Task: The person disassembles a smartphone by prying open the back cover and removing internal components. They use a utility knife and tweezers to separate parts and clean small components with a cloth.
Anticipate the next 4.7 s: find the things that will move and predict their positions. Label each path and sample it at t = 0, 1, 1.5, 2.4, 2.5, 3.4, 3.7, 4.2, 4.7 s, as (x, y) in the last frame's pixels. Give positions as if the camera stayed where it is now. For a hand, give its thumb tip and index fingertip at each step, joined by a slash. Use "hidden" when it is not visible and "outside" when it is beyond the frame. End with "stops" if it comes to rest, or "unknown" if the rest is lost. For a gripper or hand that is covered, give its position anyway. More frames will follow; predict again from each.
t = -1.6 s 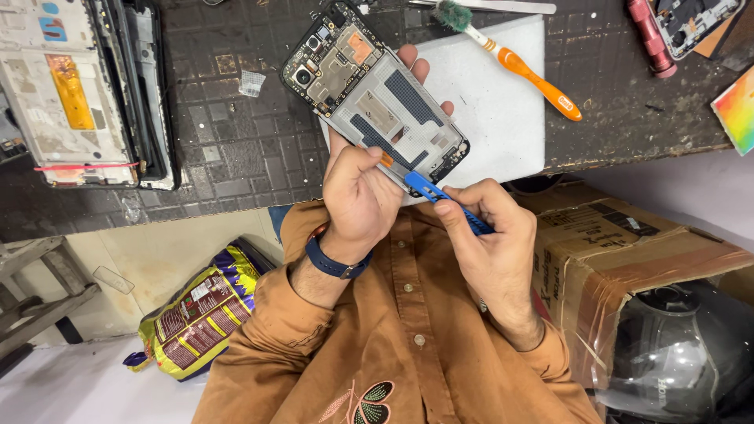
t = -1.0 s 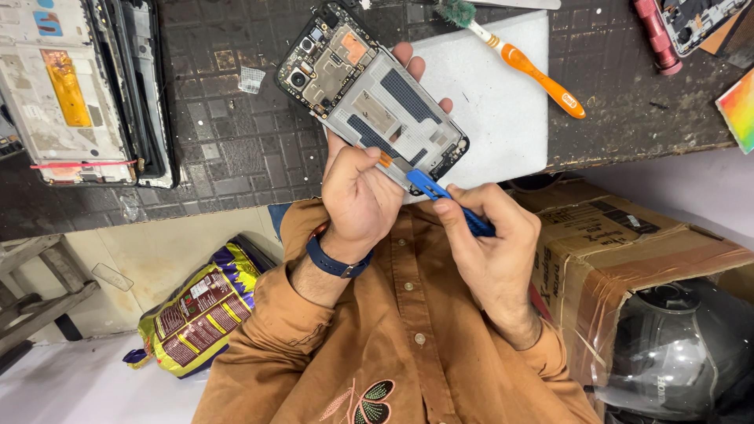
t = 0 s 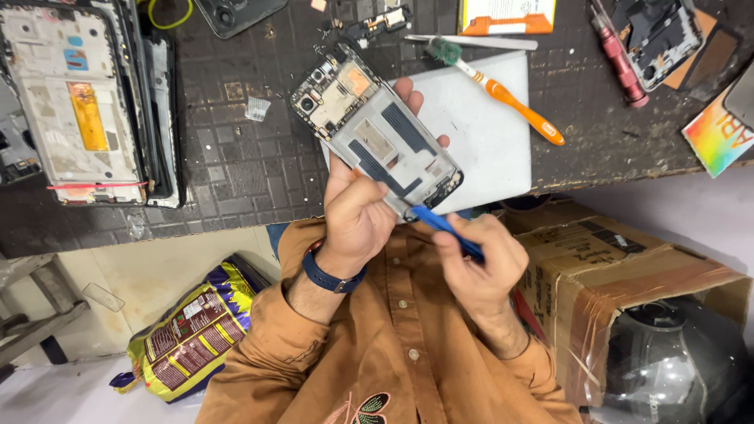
opened smartphone chassis with motherboard: (377, 134) (389, 125) (404, 144) (424, 173) (424, 166) (424, 157) stops
blue utility knife: (445, 230) (627, 103) stops
orange and white toothbrush: (495, 90) (518, 95) (574, 88) (571, 82) (572, 81) (567, 74) stops
small black phone component: hidden hidden (332, 38) (332, 38) (332, 38) (332, 38) (332, 38) (335, 32) (343, 27)
left hand: (386, 185)/(373, 83) (382, 175)/(379, 105) (379, 187)/(369, 128) (409, 163)/(445, 131) (408, 159)/(438, 127) (326, 137)/(330, 117) (336, 82)/(323, 60) (344, 41)/(338, 18) (349, 26)/(342, 24)
right hand: (437, 226)/(458, 221) (536, 136)/(570, 115) (579, 129)/(590, 124) (588, 131)/(594, 121) (585, 128)/(593, 119) (581, 122)/(595, 115) (582, 126)/(594, 119) (583, 124)/(592, 118) (576, 128)/(593, 119)

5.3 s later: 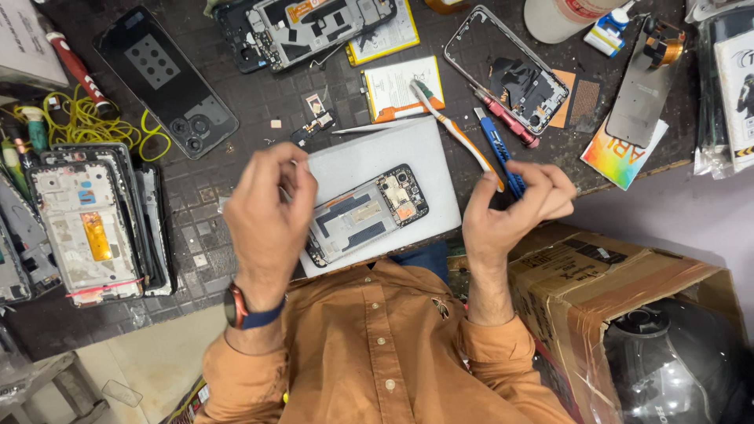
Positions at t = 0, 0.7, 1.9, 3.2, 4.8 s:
small black phone component: (295, 163) (326, 221) (337, 233) (363, 247) (331, 194)
olive green cloth: (222, 5) (222, 5) hidden hidden (212, 32)
left hand: (303, 164)/(298, 153) (322, 220)/(323, 218) (329, 236)/(332, 231) (347, 251)/(356, 244) (322, 202)/(323, 201)
right hand: (494, 177)/(511, 166) (331, 223)/(323, 198) (332, 244)/(354, 232) (362, 254)/(382, 234) (229, 27)/(218, 18)

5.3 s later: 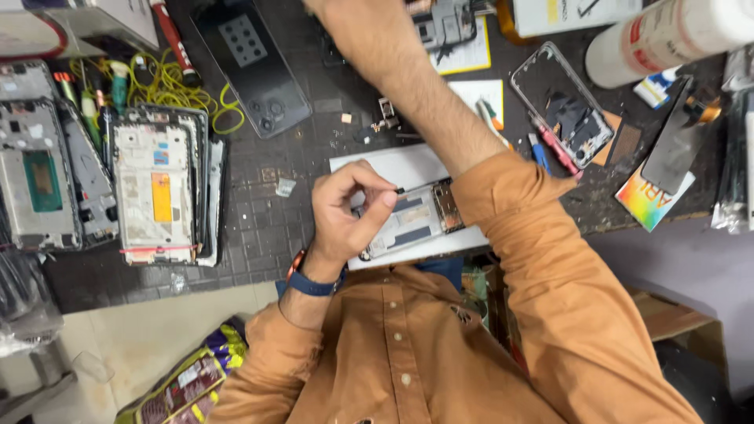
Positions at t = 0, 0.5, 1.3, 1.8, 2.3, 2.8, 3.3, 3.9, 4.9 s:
small black phone component: (398, 191) (394, 183) (398, 147) (410, 154) (410, 156) (418, 174) (415, 170) (412, 167) (416, 164)
olive green cloth: (368, 15) (432, 15) (408, 151) (426, 173) (417, 160) (427, 180) (451, 147) (420, 159) (445, 147)
left hand: (392, 195)/(387, 195) (389, 183)/(386, 181) (391, 154)/(385, 149) (406, 163)/(401, 153) (407, 165)/(404, 154) (416, 184)/(409, 169) (408, 178)/(405, 171) (407, 172)/(402, 169) (409, 170)/(403, 163)

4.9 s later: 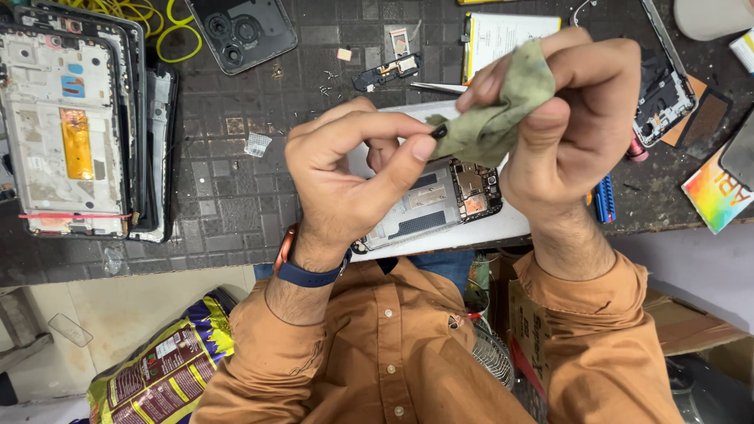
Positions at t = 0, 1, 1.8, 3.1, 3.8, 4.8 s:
small black phone component: (438, 132) (439, 131) (432, 128) (434, 140) (418, 132) (433, 142)
olive green cloth: (495, 112) (456, 123) (464, 114) (446, 123) (450, 113) (437, 133)
left hand: (426, 139)/(418, 128) (426, 143)/(417, 133) (422, 135)/(412, 127) (425, 145)/(414, 139) (412, 138)/(405, 134) (400, 145)/(402, 140)
right hand: (532, 122)/(529, 87) (464, 119)/(493, 96) (495, 109)/(515, 77) (440, 130)/(461, 114) (463, 118)/(481, 103) (440, 143)/(460, 119)

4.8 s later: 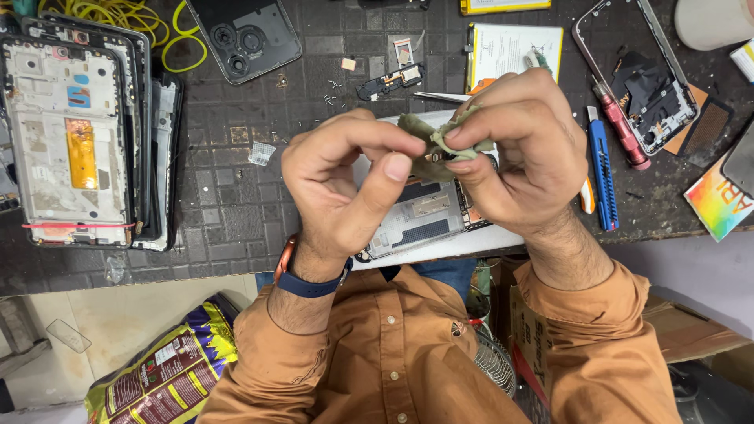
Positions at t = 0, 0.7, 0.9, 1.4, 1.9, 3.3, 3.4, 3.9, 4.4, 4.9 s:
small black phone component: (436, 152) (430, 153) (433, 152) (435, 161) (429, 169) (434, 160) (437, 164) (458, 175) (471, 179) (512, 187)
olive green cloth: (441, 144) (438, 142) (441, 142) (445, 143) (443, 139) (408, 56) stops
left hand: (404, 155)/(406, 151) (421, 159)/(410, 153) (418, 155)/(411, 145) (420, 159)/(409, 156) (417, 156)/(404, 153) (415, 158)/(405, 161) (413, 159)/(407, 161) (422, 165)/(420, 163) (441, 175)/(433, 167) (463, 190)/(457, 182)
right hand: (443, 153)/(463, 130) (437, 153)/(458, 133) (435, 154)/(456, 133) (452, 155)/(469, 127) (426, 171)/(446, 148) (454, 131)/(495, 125) (429, 157)/(478, 153) (441, 174)/(526, 129) (453, 174)/(524, 144) (493, 164)/(522, 159)

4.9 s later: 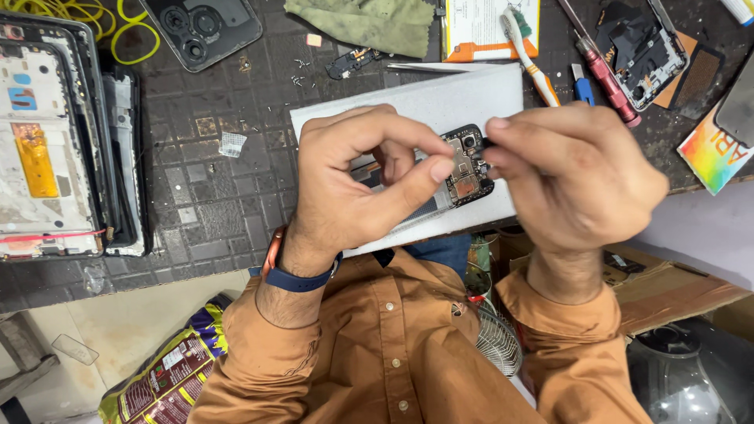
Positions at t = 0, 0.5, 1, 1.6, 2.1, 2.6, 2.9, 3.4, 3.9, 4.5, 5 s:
small black phone component: (487, 144) (478, 156) (483, 154) (477, 156) stops
left hand: (444, 161)/(437, 153) (464, 159)/(460, 147) (464, 156)/(460, 145) (466, 155)/(461, 141) (465, 155)/(461, 141) (466, 154)/(461, 140) (465, 152)/(460, 138) (462, 149)/(459, 138) (456, 149)/(453, 138) (370, 197)/(360, 187) (366, 250)/(320, 183)
right hand: (473, 130)/(502, 120) (487, 168)/(489, 147) (488, 167)/(493, 141) (493, 181)/(482, 158) (498, 177)/(487, 156) (501, 186)/(477, 157) (505, 182)/(487, 159) (504, 182)/(483, 157) (501, 190)/(481, 154) stops

